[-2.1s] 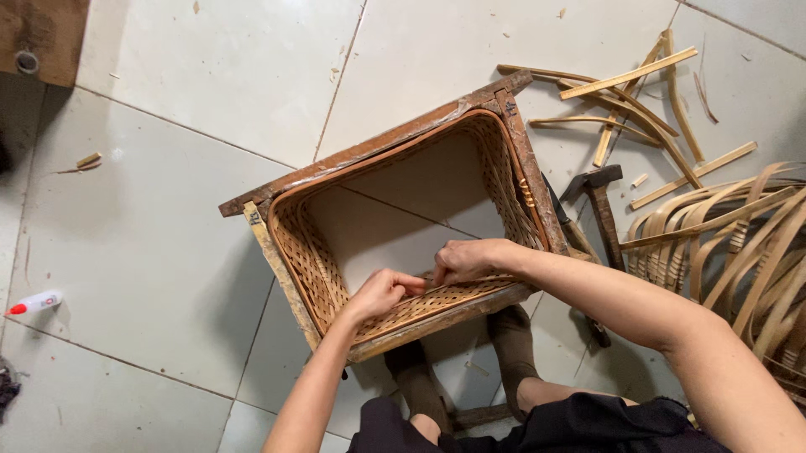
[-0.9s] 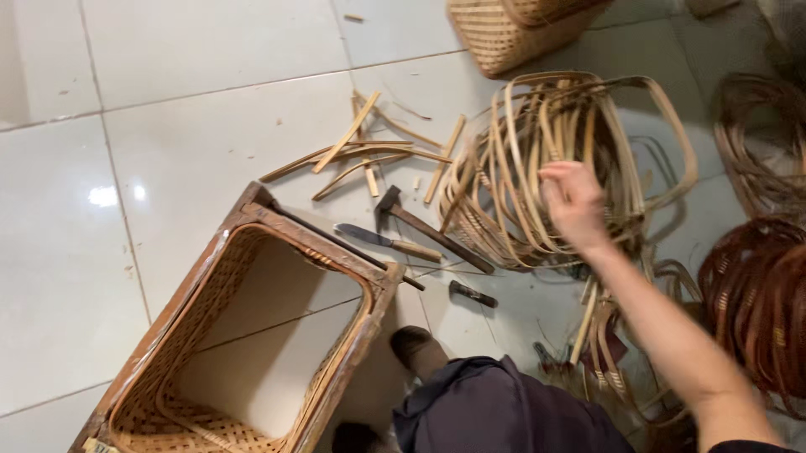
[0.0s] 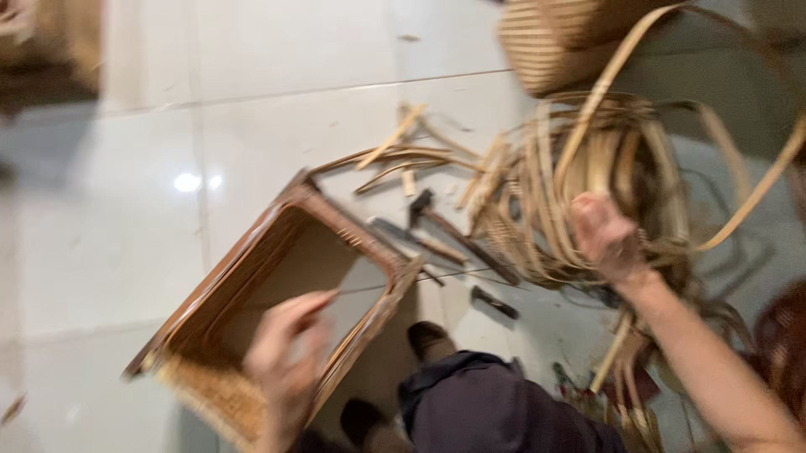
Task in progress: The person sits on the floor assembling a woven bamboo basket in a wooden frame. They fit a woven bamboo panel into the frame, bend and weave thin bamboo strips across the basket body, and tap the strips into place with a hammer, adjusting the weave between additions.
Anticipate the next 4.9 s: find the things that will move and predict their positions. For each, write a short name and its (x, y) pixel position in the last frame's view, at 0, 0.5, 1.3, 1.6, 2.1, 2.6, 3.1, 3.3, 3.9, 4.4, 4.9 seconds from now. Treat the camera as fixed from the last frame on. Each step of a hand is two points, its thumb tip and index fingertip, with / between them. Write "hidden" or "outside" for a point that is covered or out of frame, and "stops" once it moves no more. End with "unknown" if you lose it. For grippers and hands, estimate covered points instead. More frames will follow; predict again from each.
thin bamboo hoop: (686, 126) (311, 228) (285, 264) (285, 272) (286, 278) (286, 280) (287, 283) (285, 283) (282, 286) (284, 292) (287, 296)
left hand: (322, 319)/(319, 298) (232, 382)/(199, 365) (299, 396)/(288, 390) (329, 403)/(295, 396) (330, 401)/(298, 402) (326, 405)/(293, 408) (327, 408)/(296, 412) stops
right hand: (578, 214)/(580, 210) (361, 327)/(311, 338) (335, 358)/(310, 370) (332, 364)/(316, 371) (331, 369)/(314, 374) (326, 372)/(312, 379) (299, 254)/(295, 251) (328, 191)/(336, 174) (332, 190)/(336, 189) (368, 241)/(370, 218) (421, 272)/(401, 267)

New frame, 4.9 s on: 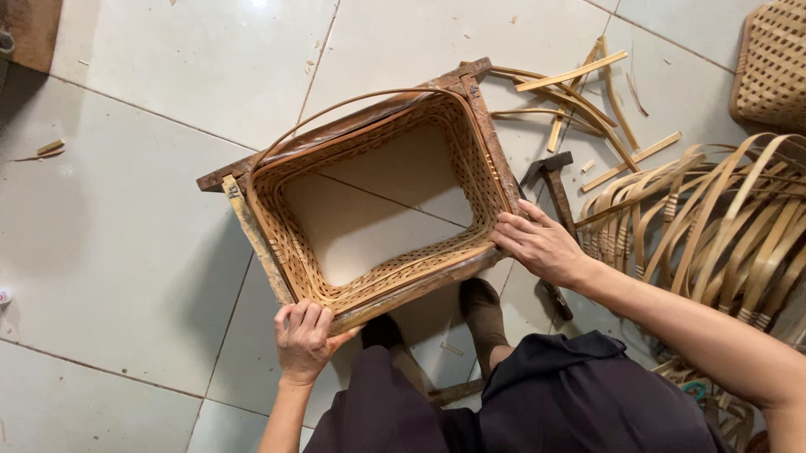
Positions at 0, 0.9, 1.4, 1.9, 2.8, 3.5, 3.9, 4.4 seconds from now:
woven basket in wooden frame: (371, 204) (370, 206) (374, 211) (378, 221) (378, 231) stops
thin bamboo hoop: (375, 201) (377, 191) (379, 191) (381, 207) (383, 233) (386, 233) (384, 231) (378, 242)
left hand: (359, 326)/(326, 315) (360, 317)/(331, 305) (361, 310)/(332, 294) (373, 326)/(343, 311) (305, 285)/(292, 285) (282, 244)/(249, 253) (282, 238)/(251, 244) (381, 190)/(382, 172)
right hand: (512, 247)/(495, 232) (503, 234)/(505, 235) (507, 232)/(495, 224) (496, 266)/(502, 237) (356, 154)/(355, 149) (389, 206)/(390, 201) (382, 197)/(378, 191) (462, 172)/(474, 154)

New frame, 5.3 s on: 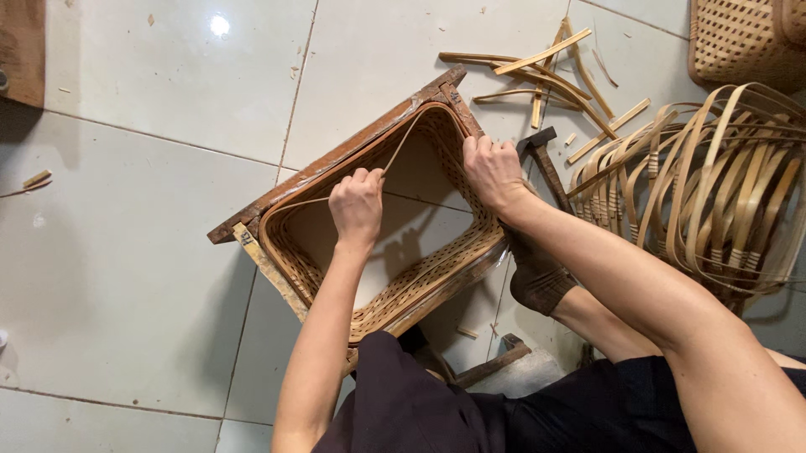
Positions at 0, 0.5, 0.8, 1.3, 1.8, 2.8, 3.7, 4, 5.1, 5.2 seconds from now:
woven basket in wooden frame: (378, 224) (378, 224) (378, 224) (387, 213) (387, 210) (384, 217) (386, 211) (387, 206) (377, 234) (378, 226)
thin bamboo hoop: (380, 229) (384, 224) (385, 224) (391, 221) (393, 219) (385, 226) (389, 215) (389, 209) (366, 248) (368, 243)
wooden-handled knife: hidden hidden hidden (507, 163) (507, 163) (507, 163) hidden hidden (508, 184) (510, 182)
left hand: (380, 179)/(378, 174) (380, 177)/(373, 177) (380, 175)/(372, 176) (390, 170)/(347, 130) (394, 162)/(347, 136) (383, 156)/(347, 147) (271, 241)/(251, 252) (297, 253)/(282, 241) (401, 346)/(392, 306) (404, 339)/(394, 300)
right hand: (476, 147)/(481, 152) (503, 170)/(516, 158) (532, 227)/(501, 217) (421, 303)/(420, 287) (409, 304)/(413, 290) (401, 306)/(403, 291) (359, 172)/(356, 165) (365, 185)/(352, 170) (504, 203)/(502, 178) (511, 206)/(503, 180)

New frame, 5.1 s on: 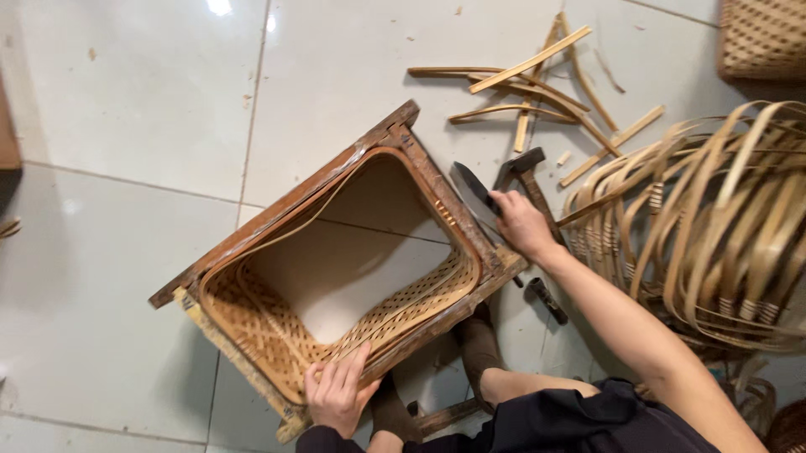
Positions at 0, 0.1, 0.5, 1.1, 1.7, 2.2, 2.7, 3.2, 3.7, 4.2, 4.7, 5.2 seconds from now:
woven basket in wooden frame: (340, 274) (340, 268) (335, 234) (338, 228) (338, 228) (338, 228) (338, 228) (338, 228) (338, 228) (338, 228) (338, 228) (337, 247)
thin bamboo hoop: (340, 277) (340, 273) (330, 242) (335, 234) (333, 235) (333, 235) (337, 233) (337, 233) (338, 234) (339, 235) (338, 238) (333, 256)
wooden-handled knife: (494, 206) (496, 206) (492, 229) (377, 324) (372, 330) (379, 350) (375, 354) (372, 351) (374, 351) (412, 349) (419, 347) (529, 266)
left hand: (377, 380)/(364, 342) (379, 374)/(364, 337) (340, 360)/(334, 347) (346, 342)/(341, 331) (339, 350)/(344, 331) (341, 348)/(345, 333) (335, 353)/(338, 338) (336, 356)/(340, 341) (335, 351)/(339, 338) (333, 355)/(340, 339) (332, 357)/(339, 341) (412, 332)/(391, 283)
right hand: (496, 220)/(493, 192) (502, 224)/(494, 196) (491, 242)/(473, 217) (370, 329)/(360, 313) (365, 337)/(362, 320) (385, 348)/(362, 323) (365, 358)/(344, 333) (363, 353)/(350, 340) (363, 356)/(339, 337) (376, 363)/(338, 343) (384, 357)/(344, 344) (519, 191)/(497, 182)

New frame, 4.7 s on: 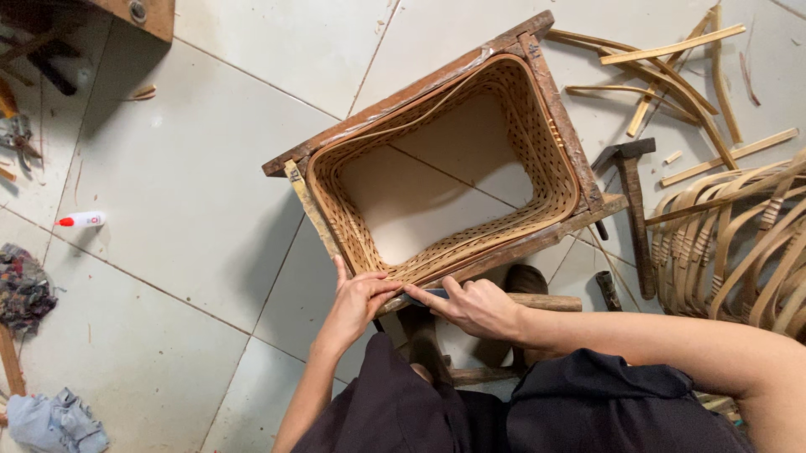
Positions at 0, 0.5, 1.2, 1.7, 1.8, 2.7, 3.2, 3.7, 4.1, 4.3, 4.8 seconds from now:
woven basket in wooden frame: (438, 174) (433, 187) (418, 200) (433, 181) (431, 177) (431, 185) (440, 166) (445, 167) (441, 167) (434, 172) (412, 201)
thin bamboo hoop: (438, 177) (434, 190) (423, 200) (431, 181) (422, 179) (422, 179) (422, 179) (422, 179) (422, 179) (422, 179) (415, 205)
wooden-handled knife: (491, 299) (646, 237) (598, 295) (585, 282) stops
hammer: (635, 211) (635, 211) (635, 211) (635, 211) (635, 211) (637, 192) (652, 153) (398, 260) (407, 259) (410, 240) (627, 179)
left hand: (390, 296)/(399, 283) (472, 293)/(469, 239) (432, 303)/(449, 258) (454, 282)/(455, 243) (413, 269)/(402, 241) (343, 248)/(320, 218) (345, 226)/(322, 189) (346, 223)/(322, 188) (347, 226)/(322, 190) (343, 230)/(310, 196) (433, 294)/(453, 247)
right hand: (439, 309)/(407, 284) (638, 173)/(611, 163) (573, 263)/(576, 251) (579, 223)/(579, 211) (594, 196)/(588, 189) (618, 190)/(642, 163) (640, 142)/(662, 127) (412, 263)/(378, 236) (423, 259)/(380, 240) (424, 246)/(392, 219) (604, 184)/(627, 154)

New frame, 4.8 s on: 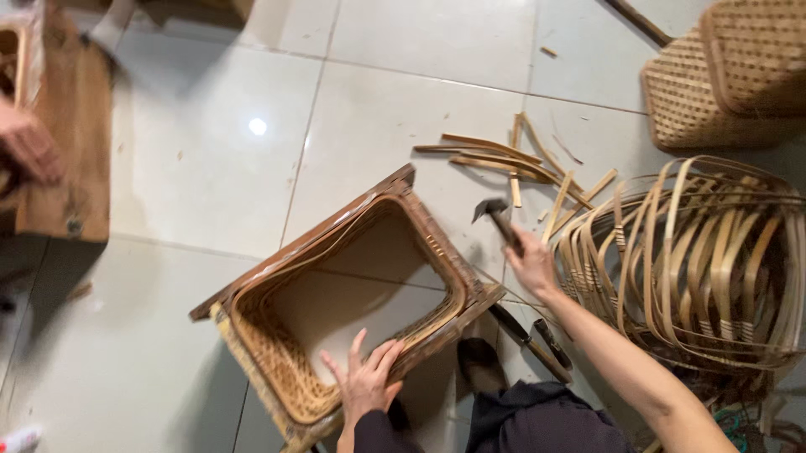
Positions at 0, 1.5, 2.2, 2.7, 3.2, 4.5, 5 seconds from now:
woven basket in wooden frame: (350, 308) (317, 293) (315, 290) (312, 296) (307, 297) (337, 296) (325, 320)
thin bamboo hoop: (350, 311) (316, 292) (313, 289) (311, 297) (306, 299) (336, 298) (326, 323)
hammer: (510, 239) (479, 242) stops
short bamboo strip: (491, 147) (491, 147) (491, 147) (491, 147) (491, 147) hidden (384, 275)
left hand: (396, 389)/(399, 338) (329, 240)/(299, 215) (336, 239)/(303, 220) (334, 243)/(300, 227) (360, 282)/(342, 230) (423, 313)/(416, 299) (403, 280)/(405, 271)
right hand: (500, 246)/(506, 219) (320, 369)/(319, 356) (305, 365)/(310, 360) (306, 371)/(317, 363) (491, 196)/(482, 192) (421, 92)/(415, 82) (199, 259)/(221, 249)

